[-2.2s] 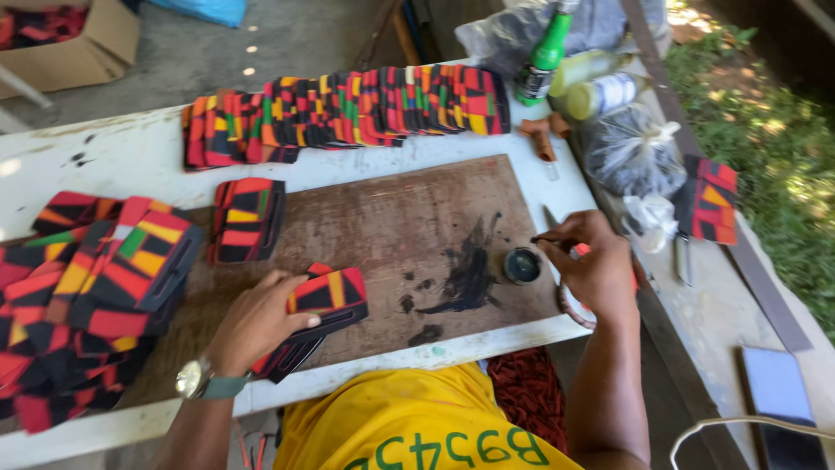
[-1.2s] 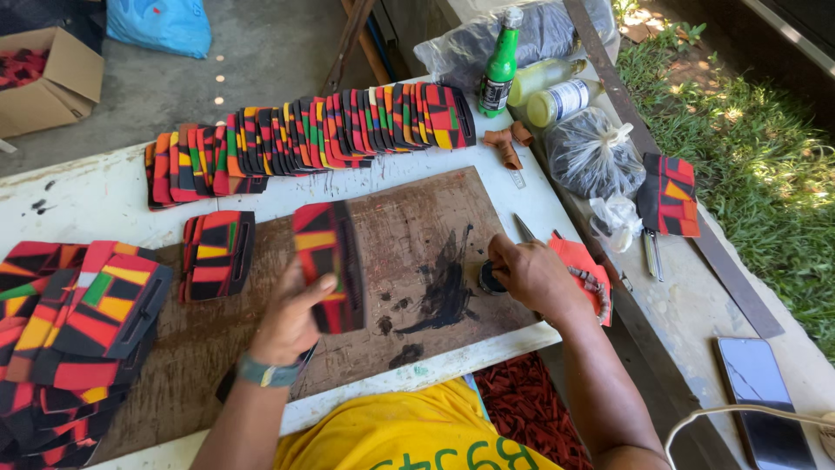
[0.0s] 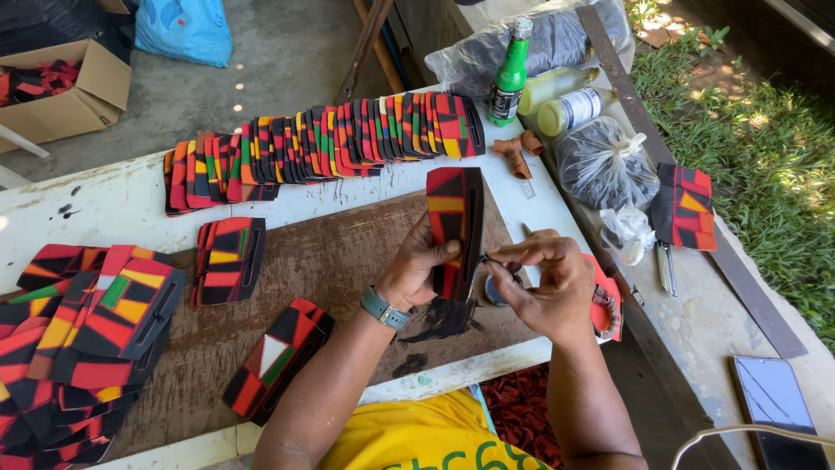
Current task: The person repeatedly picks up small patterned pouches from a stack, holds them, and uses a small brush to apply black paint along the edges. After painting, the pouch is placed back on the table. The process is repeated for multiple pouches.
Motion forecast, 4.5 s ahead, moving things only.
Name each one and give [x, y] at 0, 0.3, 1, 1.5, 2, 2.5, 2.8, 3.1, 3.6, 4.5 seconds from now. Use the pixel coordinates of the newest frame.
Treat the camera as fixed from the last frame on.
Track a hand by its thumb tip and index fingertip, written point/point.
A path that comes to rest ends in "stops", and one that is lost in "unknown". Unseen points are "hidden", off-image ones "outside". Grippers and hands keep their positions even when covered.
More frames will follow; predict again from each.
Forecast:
red and black patterned pouch with yellow stripes: [454, 232] [457, 252] [429, 217] [447, 243] [451, 270] [429, 215] [434, 239] [442, 262] [422, 252] [234, 251]
small black-tipped paint brush: [493, 260] [496, 241] [477, 276] [482, 250] [493, 211] [472, 282] [473, 258] [482, 228] [498, 216] [450, 312]
left hand: [457, 246]/[463, 210] [454, 265]/[463, 225] [437, 227]/[440, 202] [446, 255]/[453, 221] [442, 280]/[456, 240] [436, 224]/[436, 195] [439, 249]/[444, 215] [439, 270]/[450, 227] [430, 261]/[431, 229] [253, 254]/[225, 212]
right hand: [493, 266]/[530, 258] [496, 248]/[536, 240] [477, 285]/[512, 280] [481, 257]/[519, 252] [496, 222]/[536, 215] [470, 287]/[507, 291] [470, 264]/[507, 264] [478, 237]/[516, 231] [500, 222]/[537, 217] [454, 318]/[468, 305]

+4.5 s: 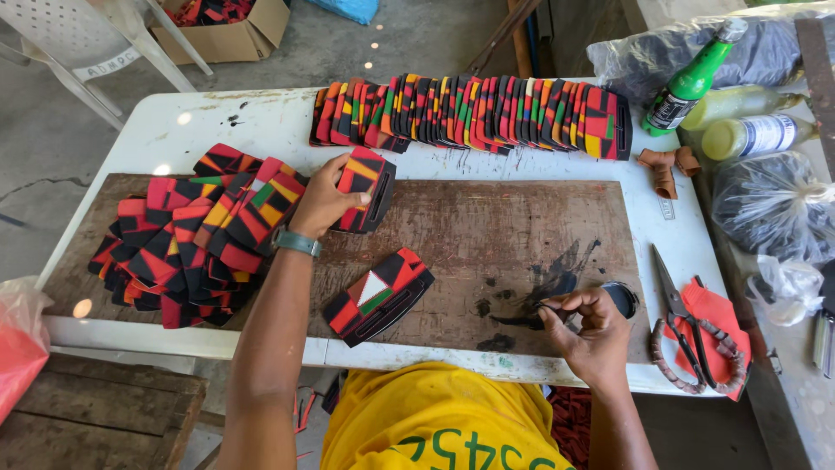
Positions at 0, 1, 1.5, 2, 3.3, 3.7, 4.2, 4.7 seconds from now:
red and black patterned pouch with white triangle: [377, 295] [393, 285] [376, 286] [417, 267] [586, 235] [583, 255] [475, 208] [518, 208]
small black-tipped paint brush: [544, 307] [619, 289] [613, 281] [613, 282] [612, 273] [631, 228] [684, 214] [641, 252]
left hand: [368, 198]/[354, 154] [385, 283]/[372, 251] [365, 277]/[352, 262] [408, 272]/[408, 258] [574, 239]/[586, 210] [570, 258]/[587, 221] [459, 217]/[469, 199] [506, 218]/[515, 191]
right hand: [547, 313]/[566, 305] [612, 296]/[643, 289] [609, 284]/[623, 267] [608, 284]/[624, 271] [606, 278]/[650, 281] [630, 232]/[675, 232] [686, 221]/[737, 215] [646, 259]/[689, 248]

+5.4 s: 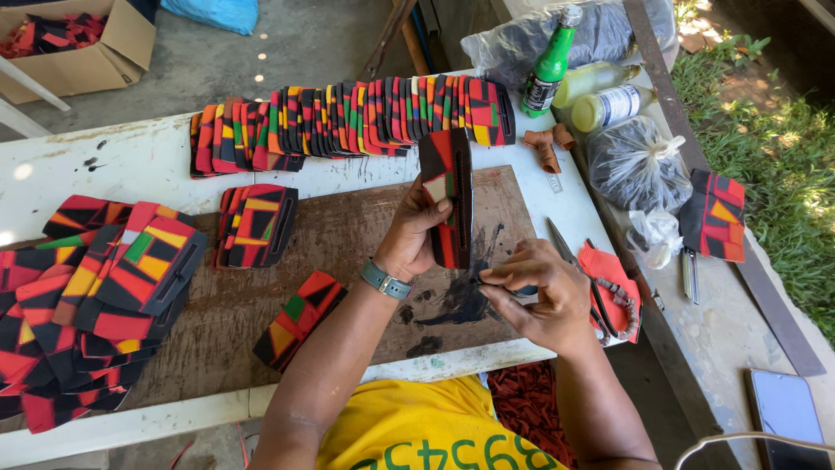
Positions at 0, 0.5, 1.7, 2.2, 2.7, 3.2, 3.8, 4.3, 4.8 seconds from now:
red and black patterned pouch with white triangle: [446, 198] [459, 220] [463, 252] [453, 206] [460, 227] [457, 249] [257, 189] [280, 208] [243, 191]
small black-tipped paint brush: [481, 279] [492, 245] [507, 202] [481, 273] [492, 246] [510, 202] [531, 264] [531, 271] [523, 269]
left hand: [449, 204]/[452, 175] [460, 224]/[465, 192] [457, 258]/[474, 213] [452, 210]/[458, 180] [457, 232]/[468, 192] [455, 257]/[469, 206] [262, 190]/[249, 167] [282, 210]/[261, 189] [240, 194]/[231, 176]
right hand: [481, 290]/[515, 286] [490, 252]/[526, 246] [514, 206]/[551, 195] [483, 283]/[515, 278] [488, 253]/[522, 246] [510, 206]/[544, 195] [533, 275]/[556, 260] [535, 278]/[557, 267] [528, 279]/[550, 268]

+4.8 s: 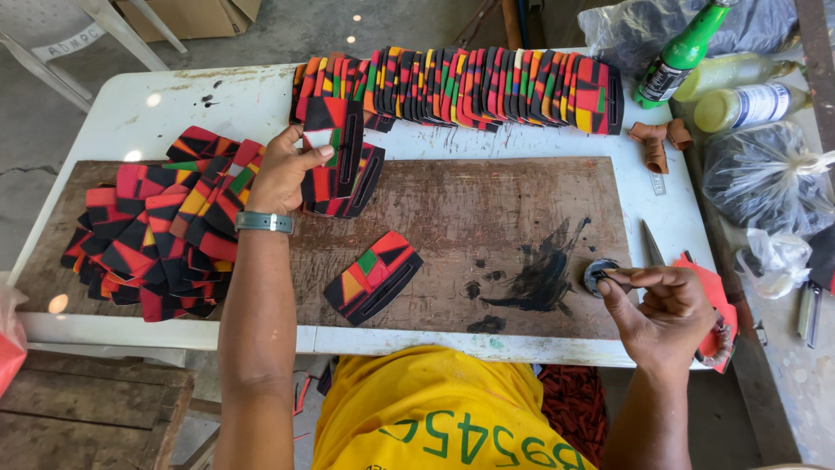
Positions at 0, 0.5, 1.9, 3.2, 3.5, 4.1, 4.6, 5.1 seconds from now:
red and black patterned pouch with yellow stripes: [357, 185] [359, 178] [470, 204] [388, 152] [362, 166] [363, 173] [350, 172] hidden
red and black patterned pouch with white triangle: [331, 149] [433, 194] [433, 194] [433, 194] [433, 194] [433, 194] [439, 186] [367, 174]
small black-tipped paint brush: [607, 274] [610, 281] [497, 278] [569, 219] [536, 256] [536, 259] [578, 255] [577, 255]
left hand: [328, 151]/[322, 132] [376, 156]/[348, 131] [452, 187]/[461, 171] [378, 155]/[374, 140] [358, 160]/[344, 149] [358, 171]/[337, 140] [429, 190]/[414, 173] [367, 178]/[358, 157]
right hand: [610, 285]/[640, 278] [613, 290]/[643, 283] [497, 285]/[541, 287] [572, 228]/[611, 219] [540, 266]/[569, 256] [539, 269]/[566, 259] [580, 265]/[610, 258] [578, 266]/[610, 259]

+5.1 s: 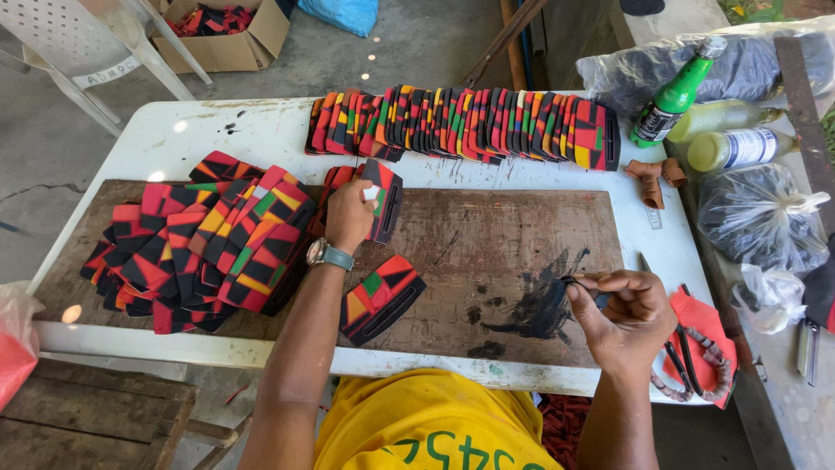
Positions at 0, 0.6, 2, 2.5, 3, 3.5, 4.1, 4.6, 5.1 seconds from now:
red and black patterned pouch with green square: [381, 298] [381, 298] [486, 243] [495, 242] [534, 233] [591, 231] [584, 247] [581, 269] [577, 280]
small black-tipped paint brush: [574, 279] [572, 281] [609, 294] [594, 295] [623, 280] [601, 307] [597, 285] [605, 271] [623, 231]
left hand: [376, 203]/[369, 184] [394, 222]/[381, 197] [478, 245]/[482, 218] [485, 248]/[489, 224] [519, 237]/[520, 221] [566, 233]/[575, 214] [563, 246]/[575, 219] [559, 266]/[576, 242] [554, 279]/[571, 256]
right hand: [575, 290]/[605, 283] [574, 292]/[603, 285] [612, 302]/[628, 292] [594, 294]/[606, 287] [622, 287]/[648, 283] [598, 316]/[645, 318] [594, 292]/[635, 294] [600, 276]/[640, 281] [623, 239]/[668, 240]

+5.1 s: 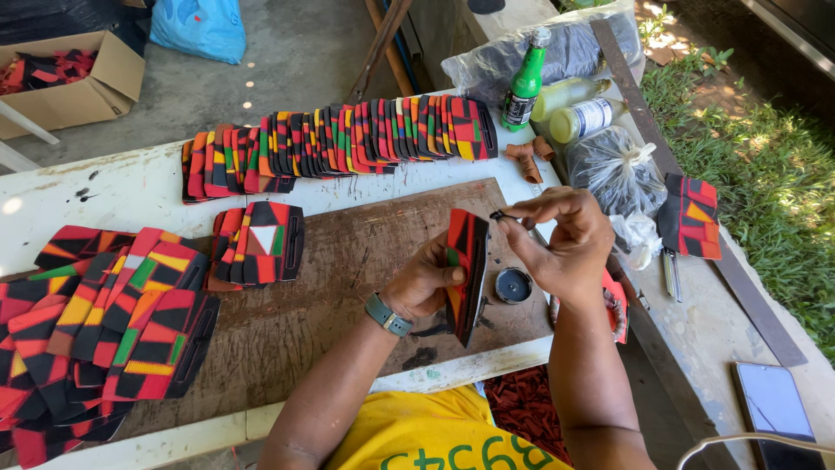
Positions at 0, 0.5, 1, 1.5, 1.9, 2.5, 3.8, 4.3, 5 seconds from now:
red and black patterned pouch with green square: [466, 274] [445, 218] [429, 213] [430, 219] [435, 235] [436, 262] [431, 271] [277, 228] [274, 234]
small black-tipped paint brush: [504, 215] [483, 234] [473, 279] [477, 263] [470, 264] [480, 213] [464, 205] [465, 290] [459, 294]
left hand: [462, 272]/[472, 247] [444, 221]/[445, 194] [428, 215]/[428, 186] [430, 220]/[431, 192] [434, 233]/[436, 205] [431, 259]/[441, 227] [427, 270]/[436, 236] [287, 226]/[265, 197] [221, 300]/[173, 270]
right hand: [505, 223]/[541, 216] [485, 242]/[514, 231] [478, 289]/[505, 281] [481, 270]/[511, 263] [470, 270]/[501, 263] [484, 220]/[518, 212] [470, 214]/[499, 204] [468, 297]/[486, 284] [464, 300]/[479, 288]

